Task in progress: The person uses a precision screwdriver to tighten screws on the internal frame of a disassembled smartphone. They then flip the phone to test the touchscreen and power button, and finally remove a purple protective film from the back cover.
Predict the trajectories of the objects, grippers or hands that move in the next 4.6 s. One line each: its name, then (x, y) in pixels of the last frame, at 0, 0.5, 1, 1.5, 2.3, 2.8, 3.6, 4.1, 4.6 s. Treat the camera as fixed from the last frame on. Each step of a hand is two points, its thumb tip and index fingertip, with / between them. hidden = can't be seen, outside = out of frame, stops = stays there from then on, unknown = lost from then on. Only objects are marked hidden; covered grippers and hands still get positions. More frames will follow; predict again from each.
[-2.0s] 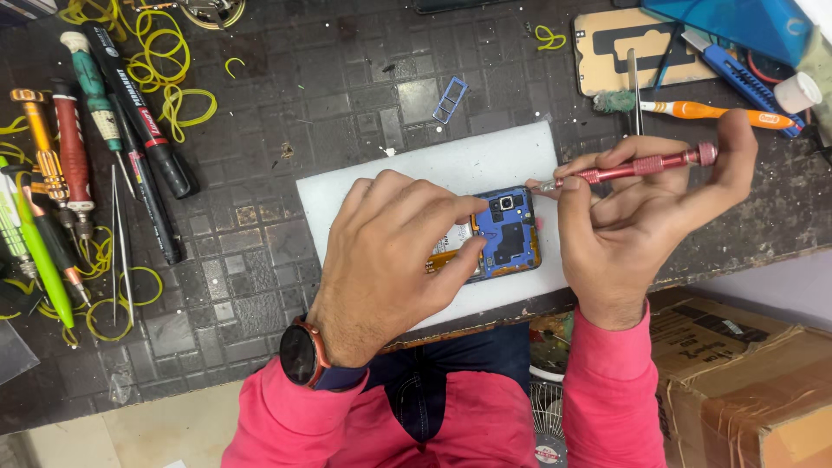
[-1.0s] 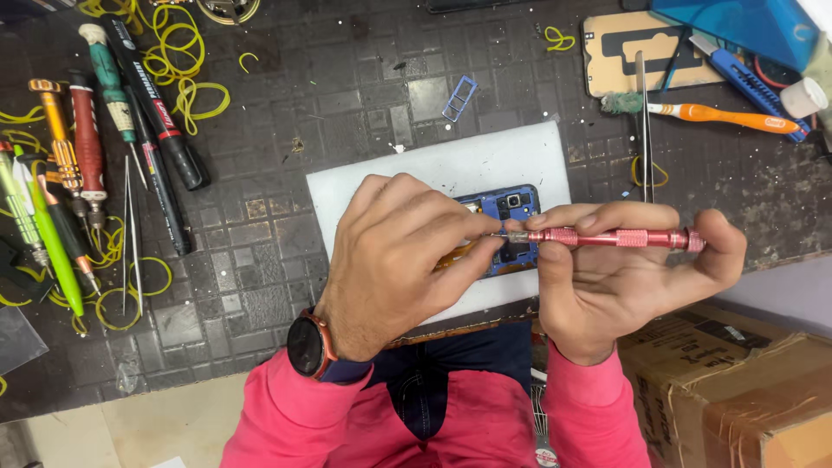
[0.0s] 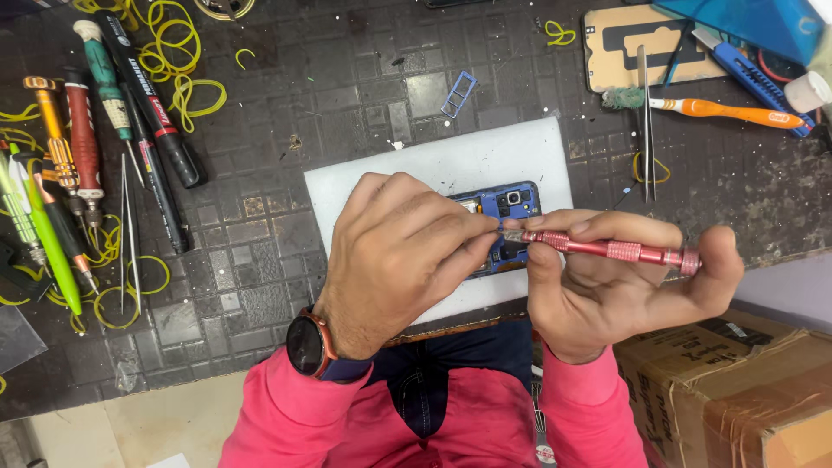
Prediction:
pink metal precision screwdriver: (599, 247) (597, 249) (633, 221) (617, 176) (605, 174) (588, 178) (592, 177) (599, 167) (604, 169)
left hand: (489, 238)/(484, 223) (492, 242)/(486, 224) (504, 266)/(490, 204) (494, 294)/(488, 194) (493, 294)/(484, 202) stops
right hand: (537, 234)/(712, 250) (531, 231)/(717, 251) (581, 216)/(750, 226) (576, 180)/(712, 165) (552, 184)/(677, 159) (593, 178)/(641, 169) (587, 195)/(638, 167) (605, 183)/(615, 133) (598, 189)/(649, 150)

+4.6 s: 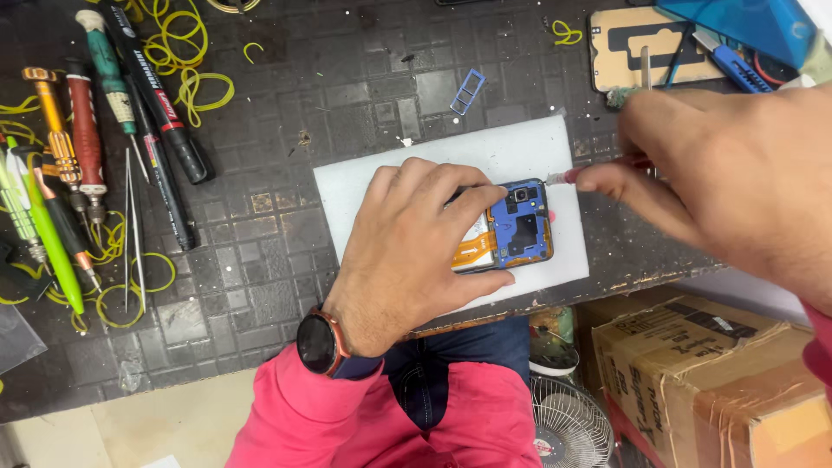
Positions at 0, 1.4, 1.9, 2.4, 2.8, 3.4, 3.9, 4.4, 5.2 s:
right hand: (602, 185)/(652, 148) (595, 181)/(651, 159) (607, 174)/(641, 136) (608, 180)/(628, 152) (598, 177)/(630, 152) (572, 169)/(611, 126) (591, 171)/(617, 116) (571, 168)/(629, 108) (574, 180)/(660, 151)

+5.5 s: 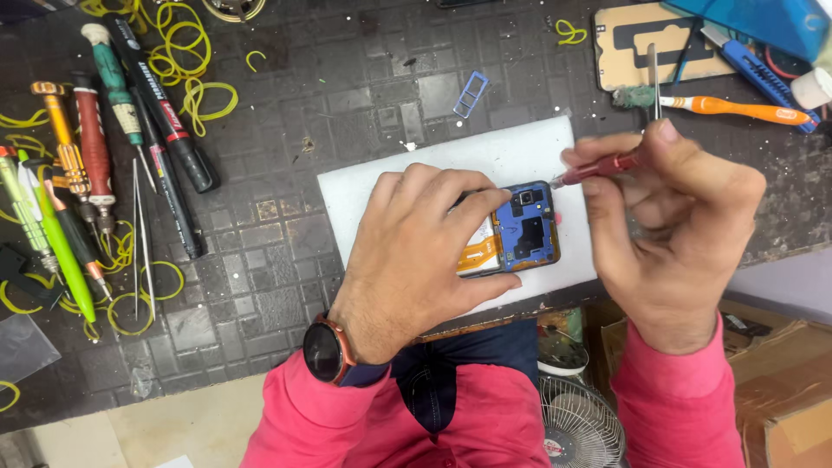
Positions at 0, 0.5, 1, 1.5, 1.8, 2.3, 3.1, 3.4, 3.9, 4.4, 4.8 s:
pink metal precision screwdriver: (606, 166) (605, 162) (613, 159) (689, 115) (681, 123) (745, 135) (731, 132) (726, 128) (698, 129) (699, 132) (687, 130)
blue smartphone with back removed: (477, 237) (475, 236) (475, 234) (472, 234) (468, 236) (463, 236) (455, 240) stops
left hand: (509, 285)/(503, 196) (508, 283)/(499, 200) (507, 284)/(494, 203) (502, 285)/(490, 208) (501, 284)/(489, 210) (507, 273)/(491, 209) (442, 199)/(428, 178) (373, 164)/(359, 138) (194, 71)/(176, 66) (194, 45)/(150, 6) (190, 10)/outside
right hand: (593, 178)/(664, 153) (580, 181)/(657, 140) (582, 170)/(683, 135) (677, 119)/(752, 83) (659, 131)/(755, 93) (718, 136)/outside (686, 141)/(826, 120) (678, 145)/(828, 108) (656, 138)/(793, 103) (663, 140)/(788, 111) (648, 136)/(773, 98)

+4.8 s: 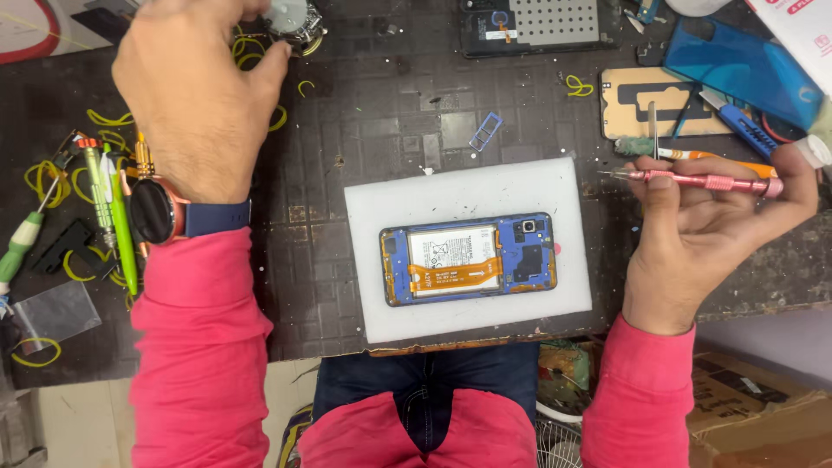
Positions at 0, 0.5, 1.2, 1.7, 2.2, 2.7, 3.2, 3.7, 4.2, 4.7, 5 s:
pink metal precision screwdriver: (694, 181) (690, 178) (687, 180) (688, 181) (672, 183) (635, 308) (633, 399) (633, 406) (627, 383) (624, 365) (684, 269)
left hand: (275, 49)/(254, 11) (279, 56)/(263, 19) (272, 54)/(268, 37) (247, 29)/(234, 18) (252, 139)/(241, 133) (499, 337)/(479, 331) (511, 400)/(492, 388) (509, 395)/(493, 383) (513, 385)/(492, 369) (529, 394)/(498, 360) (452, 281)/(431, 255)
right hand: (658, 183)/(775, 158) (652, 187)/(760, 161) (652, 190)/(756, 158) (656, 192)/(758, 159) (688, 182)/(731, 149) (607, 332)/(701, 267) (560, 389)/(764, 374) (559, 393)/(770, 393) (558, 377)/(766, 364) (570, 371)/(753, 333) (620, 266)/outside

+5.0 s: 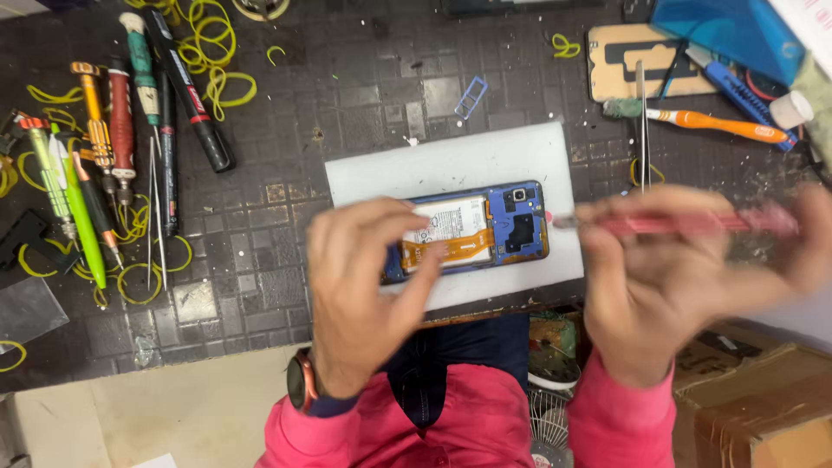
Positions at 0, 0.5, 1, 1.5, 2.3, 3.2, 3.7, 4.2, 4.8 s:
pink metal precision screwdriver: (670, 222) (577, 170) (562, 179) (545, 179) (571, 157) (552, 177) (558, 169) (550, 171) (559, 175)
left hand: (439, 252)/(416, 226) (418, 232)/(387, 191) stops
right hand: (606, 225)/outside (536, 186)/(639, 137) (521, 192)/(608, 147) (517, 197)/(566, 149) (549, 176)/(602, 157) (535, 191)/(587, 159) (533, 183)/(603, 172) (536, 187)/(583, 154) (526, 179)/(588, 175)

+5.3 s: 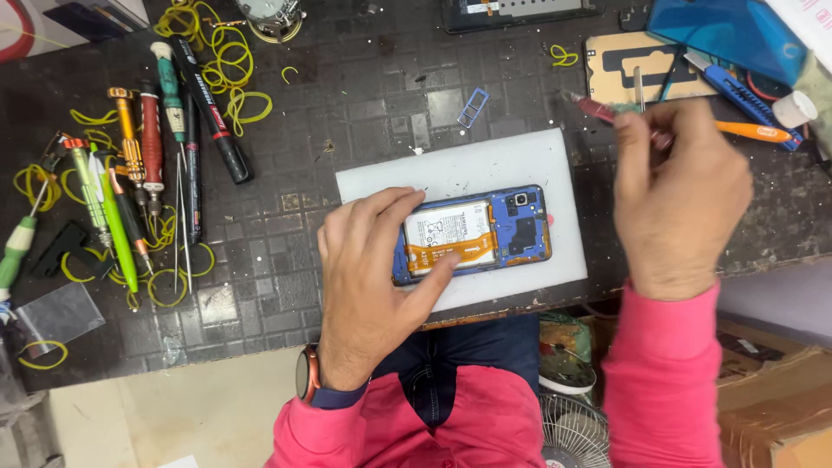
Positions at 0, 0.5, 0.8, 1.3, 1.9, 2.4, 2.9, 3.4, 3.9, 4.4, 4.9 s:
pink metal precision screwdriver: (611, 117) (578, 125) (580, 129) (580, 128) (582, 124) (578, 124) (574, 126) stops
blue smartphone with back removed: (464, 235) (474, 230) (473, 235) (482, 255) (499, 253) (458, 250) (420, 224) (440, 234) stops
left hand: (452, 260)/(416, 196) (470, 278)/(440, 194) (472, 282)/(445, 195) (486, 290)/(484, 231) (472, 251)/(539, 237) (424, 229)/(441, 192) (406, 195)/(435, 177) (403, 176)/(471, 186) (380, 173)/(470, 170) stops
right hand: (623, 111)/(646, 133) (575, 147)/(597, 164) (577, 147)/(597, 161) (575, 146)/(596, 161) (575, 145)/(600, 161) (577, 145)/(600, 164) (575, 147)/(597, 166) (575, 147)/(597, 166) (576, 149)/(598, 168) (604, 144)/(617, 161) (528, 263)/(544, 251)

